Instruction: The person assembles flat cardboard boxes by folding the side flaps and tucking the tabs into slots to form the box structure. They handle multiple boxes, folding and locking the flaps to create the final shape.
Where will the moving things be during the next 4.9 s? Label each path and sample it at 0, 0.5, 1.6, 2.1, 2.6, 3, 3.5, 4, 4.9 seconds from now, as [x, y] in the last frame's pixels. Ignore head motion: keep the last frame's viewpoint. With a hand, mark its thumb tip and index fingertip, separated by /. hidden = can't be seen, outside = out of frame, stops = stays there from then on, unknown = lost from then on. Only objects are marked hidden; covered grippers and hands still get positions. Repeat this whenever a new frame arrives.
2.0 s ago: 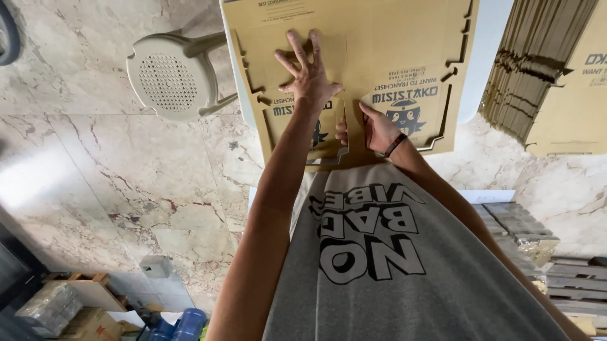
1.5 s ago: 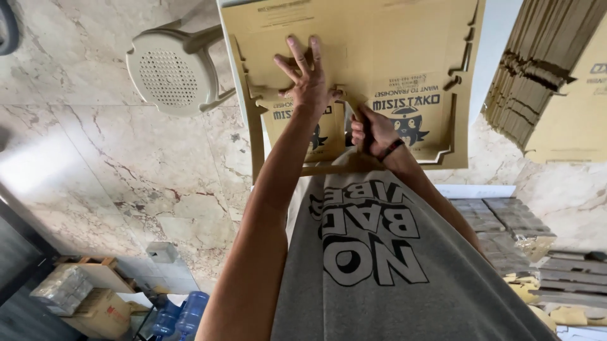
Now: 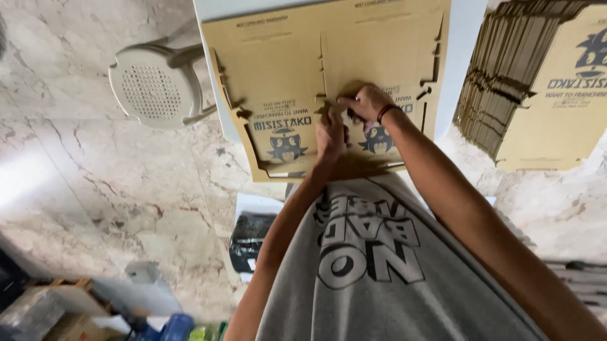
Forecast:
printed die-cut brown cardboard sheet: [325, 85] [326, 89] [330, 81] [316, 95] [297, 146] [328, 136] [325, 93] [321, 95] [339, 93]
left hand: [334, 107]/[345, 121] [337, 102]/[352, 129] [305, 79]/[297, 91] [255, 62]/[247, 44] [252, 191]/[252, 182] [338, 193]/[340, 189] [377, 186]/[379, 183] [411, 139]/[410, 93] [408, 135]/[415, 93]
right hand: [337, 98]/[357, 118] [352, 123]/[357, 122] [376, 111]/[381, 135] [315, 168]/[324, 166] [355, 160]/[362, 154] [451, 146]/[455, 133] [398, 159]/[407, 149] [411, 153]/[411, 153] [420, 154]/[419, 155]

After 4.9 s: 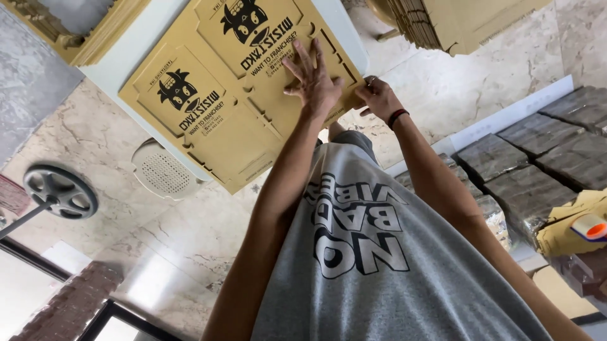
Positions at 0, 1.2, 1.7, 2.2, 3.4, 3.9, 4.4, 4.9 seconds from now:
printed die-cut brown cardboard sheet: [245, 87] [240, 86] [240, 88] [239, 85] [234, 98] [230, 97] [239, 97] [241, 98]
left hand: [343, 80]/[313, 40] [346, 102]/[321, 47] [336, 99]/[323, 54] [352, 97]/[325, 43] [270, 119]/[312, 111] [274, 118]/[315, 109] [275, 120]/[311, 99] [274, 115]/[312, 96]
right hand: [357, 90]/[359, 91] [339, 85]/[356, 97] [346, 92]/[354, 98] [345, 79]/[352, 84] [297, 130]/[297, 144] [291, 134]/[294, 154] [277, 143]/[283, 158] [289, 136]/[289, 153]

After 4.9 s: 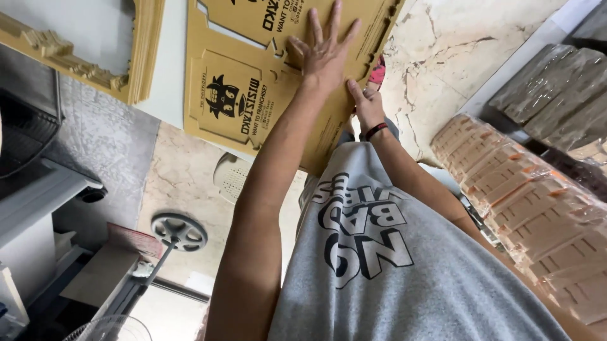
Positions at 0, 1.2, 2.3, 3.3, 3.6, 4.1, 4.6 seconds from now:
printed die-cut brown cardboard sheet: [283, 59] [279, 58] [287, 38] [270, 45] [269, 46] [266, 49] [263, 47]
left hand: [324, 61]/[360, 15] [344, 53]/outside [391, 23]/[388, 15] [388, 12]/[383, 1] [381, 11]/[373, 33] outside outside
right hand: [349, 78]/[356, 98] [349, 80]/[349, 100] [386, 23]/[379, 18] outside outside outside outside

